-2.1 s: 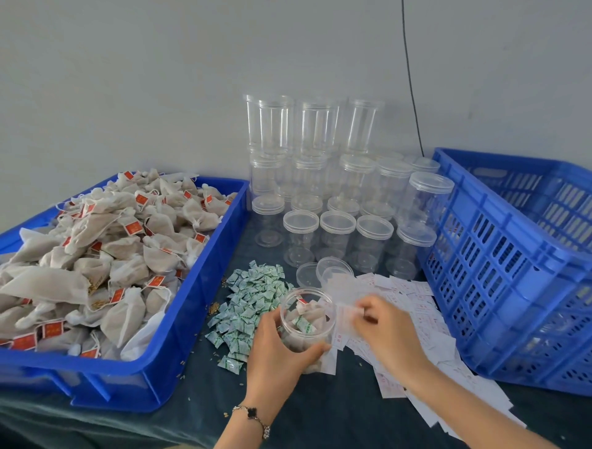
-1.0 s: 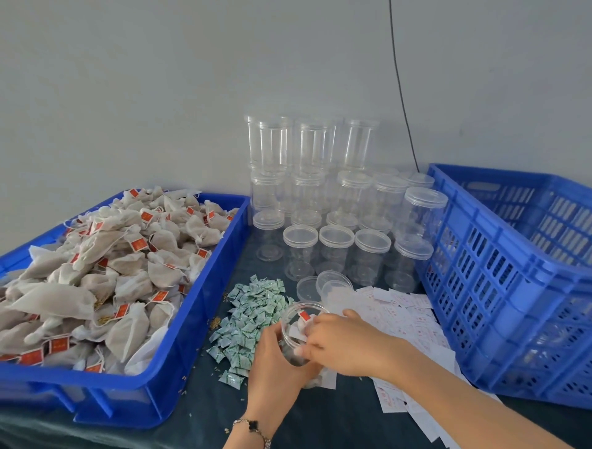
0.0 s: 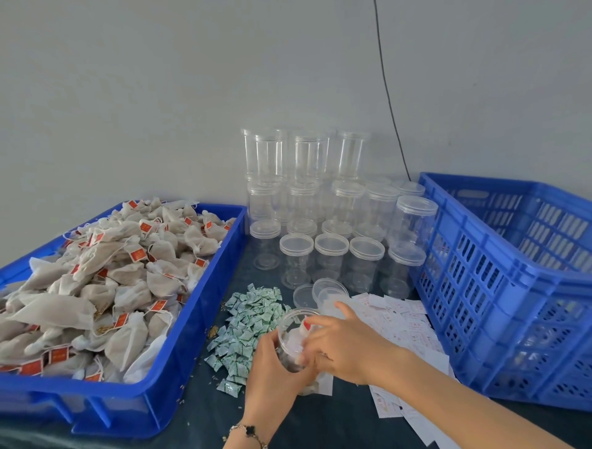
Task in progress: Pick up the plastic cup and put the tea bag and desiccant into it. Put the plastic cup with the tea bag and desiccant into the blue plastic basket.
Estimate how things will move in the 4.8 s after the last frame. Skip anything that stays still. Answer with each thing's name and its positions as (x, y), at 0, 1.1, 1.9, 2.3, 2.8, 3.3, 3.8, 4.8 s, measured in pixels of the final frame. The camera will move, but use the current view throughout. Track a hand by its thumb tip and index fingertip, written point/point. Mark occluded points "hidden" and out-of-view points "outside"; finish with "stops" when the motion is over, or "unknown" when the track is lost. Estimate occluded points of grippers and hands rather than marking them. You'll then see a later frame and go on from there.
clear plastic cup: (300, 341) (549, 146) hidden hidden hidden hidden hidden hidden
clear plastic cup: (411, 225) (411, 225) (411, 225) (411, 225) (410, 222) (404, 220) (365, 261) (308, 370)
clear plastic lid: (416, 205) (416, 205) (416, 205) (416, 205) (415, 204) (407, 203) (369, 237) (304, 345)
left hand: (319, 371)/(288, 336) (555, 131)/(528, 102) (474, 250)/(468, 242) (504, 219)/(495, 218) (423, 219)/(400, 196) (421, 223)/(391, 197) (393, 274)/(353, 229) (327, 376)/(302, 333)
right hand: (296, 355)/(309, 361) (566, 116)/(567, 107) (479, 248)/(481, 247) (499, 223)/(494, 221) (434, 196)/(424, 192) (411, 202)/(405, 195) (354, 238)/(370, 221) (314, 365)/(278, 353)

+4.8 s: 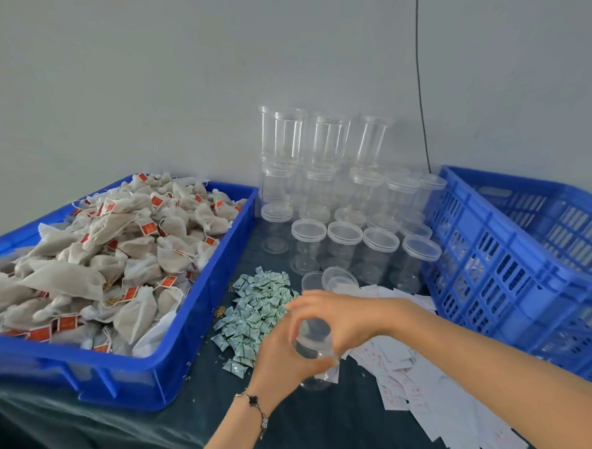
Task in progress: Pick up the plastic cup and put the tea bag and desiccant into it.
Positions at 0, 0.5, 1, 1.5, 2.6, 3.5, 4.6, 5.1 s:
clear plastic cup: (315, 356) (316, 356) (317, 345) (317, 345) (255, 273) (248, 272) (245, 273) (248, 269)
clear plastic lid: (315, 331) (313, 326) (341, 231) (377, 299) hidden hidden hidden hidden
left hand: (338, 364)/(313, 319) (338, 365)/(314, 325) (340, 369)/(313, 310) (341, 369)/(312, 306) (275, 275)/(234, 249) (272, 274)/(222, 256) stops
right hand: (326, 353)/(289, 338) (297, 337)/(283, 307) (334, 258)/(326, 210) (374, 301)/(380, 279) (207, 224)/(198, 220) (214, 212)/(205, 213) (191, 260)/(198, 259) (214, 211)/(214, 210)

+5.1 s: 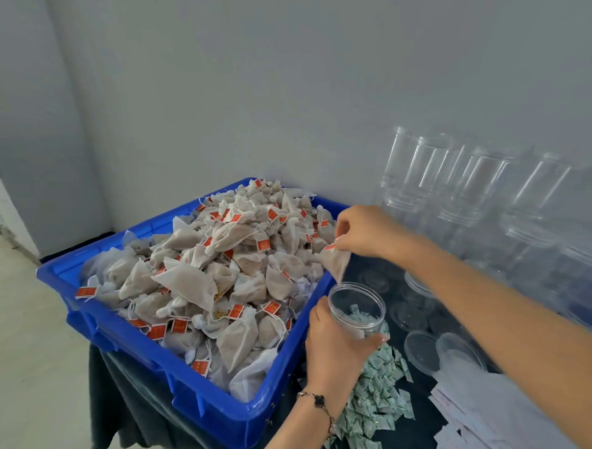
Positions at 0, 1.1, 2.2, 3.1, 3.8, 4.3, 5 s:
clear plastic cup: (356, 317) (360, 313) (356, 363) (417, 403) (418, 401) (411, 398) (476, 420)
white paper slip: outside outside outside outside outside outside (534, 418)
tea bag with red tag: (335, 260) (360, 307) hidden hidden hidden hidden hidden
tea bag with red tag: hidden (368, 268) (358, 354) (419, 395) (419, 395) (412, 393) (474, 413)
left hand: (388, 333)/(335, 292) (396, 326)/(334, 287) (397, 387)/(332, 329) (462, 439)/(389, 356) (459, 439)/(385, 354) (453, 435)/(383, 350) outside/(454, 364)
right hand: (337, 245)/(338, 244) (361, 262)/(350, 256) (405, 405)/(400, 389) outside/(447, 423) outside outside/(468, 448) (549, 424)/(541, 413)

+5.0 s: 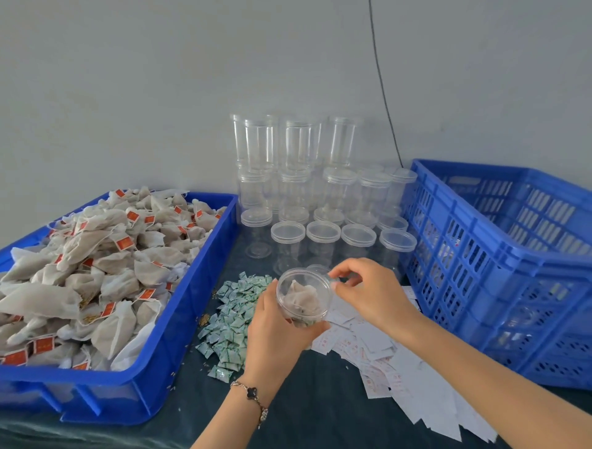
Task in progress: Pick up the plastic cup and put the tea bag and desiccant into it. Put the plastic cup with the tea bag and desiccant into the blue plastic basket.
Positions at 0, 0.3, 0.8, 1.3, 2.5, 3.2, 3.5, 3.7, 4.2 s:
clear plastic cup: (303, 303) (336, 305) (332, 314) (330, 318) (477, 157) (506, 246) (489, 260) (495, 266) (488, 268)
white paper slip: (319, 281) (332, 297) hidden hidden (484, 134) hidden hidden hidden hidden
left hand: (334, 325)/(288, 275) (366, 336)/(325, 273) (359, 345)/(314, 280) (358, 345)/(307, 284) (529, 148)/(451, 87) (491, 245)/(477, 235) (479, 237)/(472, 236) (485, 242)/(475, 243) (483, 254)/(472, 256)
right hand: (333, 283)/(327, 279) (332, 295)/(317, 289) (336, 321)/(320, 320) (328, 325)/(316, 329) (512, 126)/(504, 119) (498, 228)/(503, 233) (490, 255)/(493, 260) (501, 264)/(510, 264) (488, 256)/(484, 262)

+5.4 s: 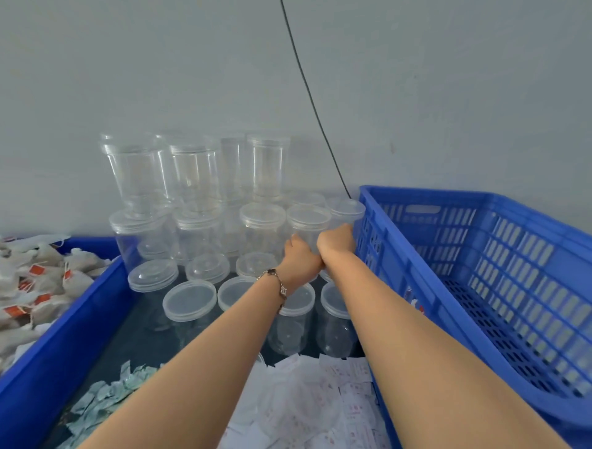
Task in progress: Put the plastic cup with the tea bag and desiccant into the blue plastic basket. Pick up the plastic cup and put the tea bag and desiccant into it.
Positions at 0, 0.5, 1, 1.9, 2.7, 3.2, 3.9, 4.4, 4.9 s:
clear plastic cup: (308, 237) (314, 253) (198, 399) outside outside outside outside outside outside
clear plastic lid: (308, 216) (314, 223) (196, 371) outside outside outside outside (266, 384) hidden
left hand: (322, 261)/(295, 237) (319, 284)/(286, 245) (219, 435)/(164, 382) outside outside outside outside outside outside/(2, 428)
right hand: (329, 239)/(339, 229) (330, 269)/(344, 229) (231, 446)/(226, 389) outside outside outside outside (235, 399)/(283, 343) outside

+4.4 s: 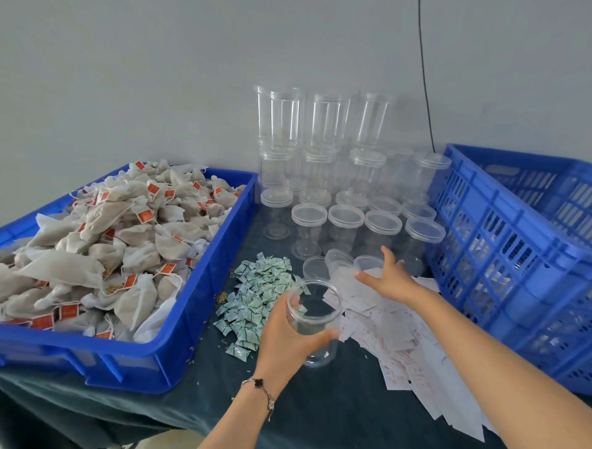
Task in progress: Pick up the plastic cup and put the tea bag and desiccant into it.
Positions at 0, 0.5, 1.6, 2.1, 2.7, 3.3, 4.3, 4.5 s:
clear plastic cup: (314, 322) (257, 265) (240, 263) (233, 272) (239, 263) (233, 273) (237, 269) (243, 265)
left hand: (339, 333)/(304, 290) (283, 274)/(246, 247) (269, 265)/(227, 247) (255, 267)/(232, 253) (268, 269)/(234, 247) (252, 275)/(225, 254) (261, 272)/(227, 248) (267, 270)/(227, 245)
right hand: (353, 271)/(381, 248) (245, 212)/(234, 217) (222, 231)/(227, 226) (182, 240)/(187, 240) (223, 242)/(219, 234) (180, 227)/(173, 211) (195, 241)/(189, 238) (197, 223)/(192, 219)

